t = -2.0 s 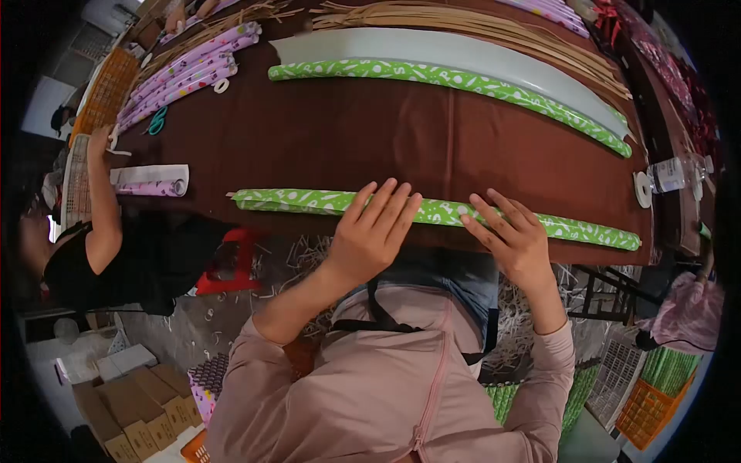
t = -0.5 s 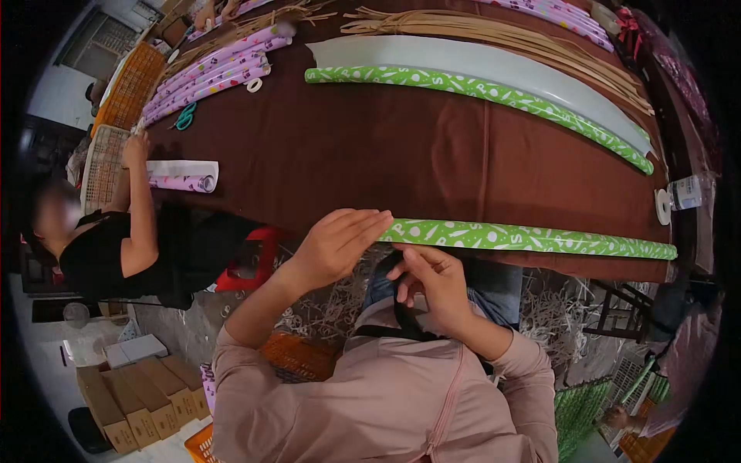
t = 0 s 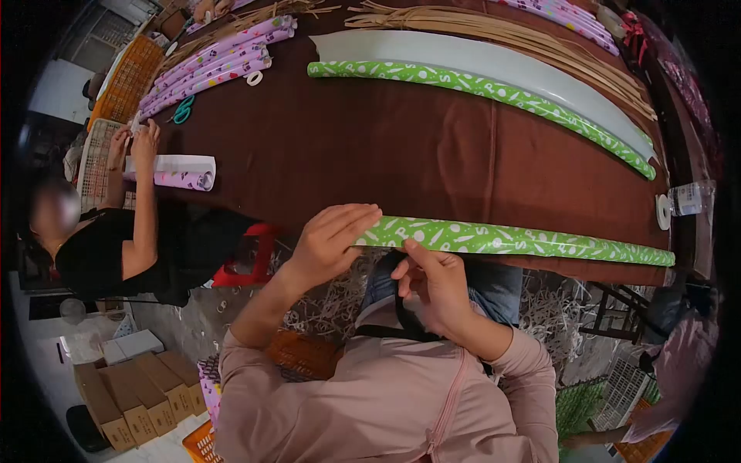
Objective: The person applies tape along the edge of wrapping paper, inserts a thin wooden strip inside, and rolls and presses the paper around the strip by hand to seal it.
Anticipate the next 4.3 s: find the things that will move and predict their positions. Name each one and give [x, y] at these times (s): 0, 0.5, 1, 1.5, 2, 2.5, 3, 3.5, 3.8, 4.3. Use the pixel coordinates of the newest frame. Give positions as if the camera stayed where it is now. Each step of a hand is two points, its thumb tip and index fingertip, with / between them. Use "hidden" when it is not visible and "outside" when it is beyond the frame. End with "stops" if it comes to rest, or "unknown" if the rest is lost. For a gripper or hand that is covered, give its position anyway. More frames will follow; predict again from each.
green patterned wrapping paper roll with wooden strip inside: [477, 238] [502, 232] [515, 226] [513, 225] [500, 226] stops
left hand: [359, 236]/[380, 211] [358, 230]/[379, 204] [380, 225]/[395, 193] [416, 222]/[436, 203] [389, 216]/[407, 201] [435, 218]/[435, 176] [469, 215]/[468, 182] [473, 217]/[471, 181] [473, 217]/[470, 182] [459, 236]/[468, 199]
right hand: [412, 241]/[400, 261] [431, 325]/[414, 267] [535, 246]/[538, 211] [534, 244]/[538, 210] [513, 244]/[504, 218] [506, 244]/[494, 219] [508, 245]/[495, 219] [500, 245]/[503, 213] [492, 244]/[492, 223] [480, 239]/[481, 224]

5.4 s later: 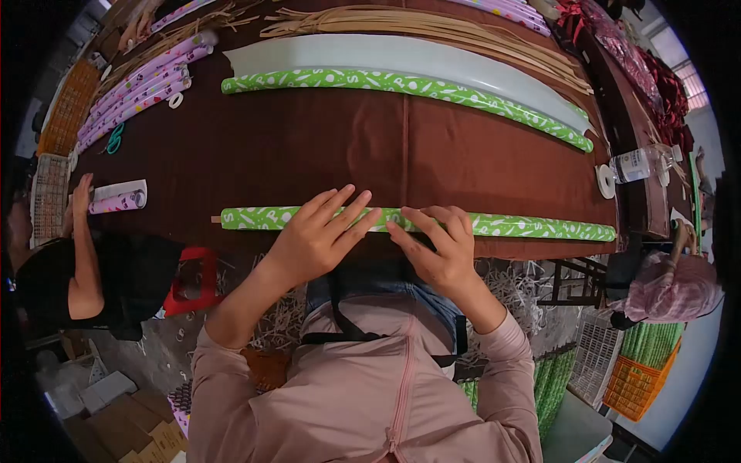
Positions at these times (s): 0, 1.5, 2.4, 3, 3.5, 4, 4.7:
left hand: [354, 232]/[375, 210] [373, 216]/[370, 173] stops
right hand: [408, 244]/[392, 224] [416, 241]/[400, 222] [413, 225]/[413, 210] [410, 224]/[411, 210] [409, 231]/[411, 209] [408, 238]/[410, 208] [408, 247]/[413, 208]

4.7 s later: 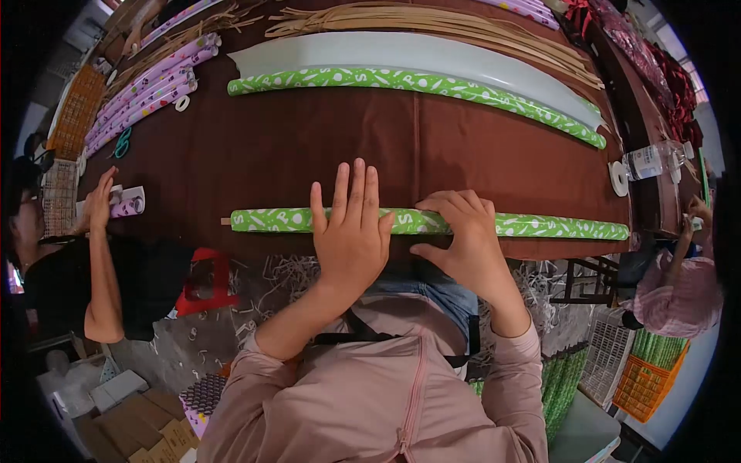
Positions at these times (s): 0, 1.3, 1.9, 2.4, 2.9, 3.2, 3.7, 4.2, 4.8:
green patterned wrapping paper roll with wooden strip inside: [426, 222] [423, 221] [426, 249] [423, 267] [428, 265] [431, 271] [435, 266] [438, 264] [448, 263]
left hand: [385, 213]/[372, 171] [360, 236]/[361, 191] [357, 263]/[377, 229] [369, 286]/[388, 254] [360, 283]/[386, 251] [384, 291]/[395, 264] [364, 285]/[393, 256] [372, 285]/[394, 254] [358, 282]/[385, 254]
right hand: [421, 248]/[426, 209] [415, 243]/[424, 205] [401, 269]/[384, 257] [394, 274]/[386, 275] [400, 282]/[389, 267] [401, 281]/[388, 271] [394, 283]/[383, 274] [393, 285]/[389, 266] [443, 275]/[430, 243]

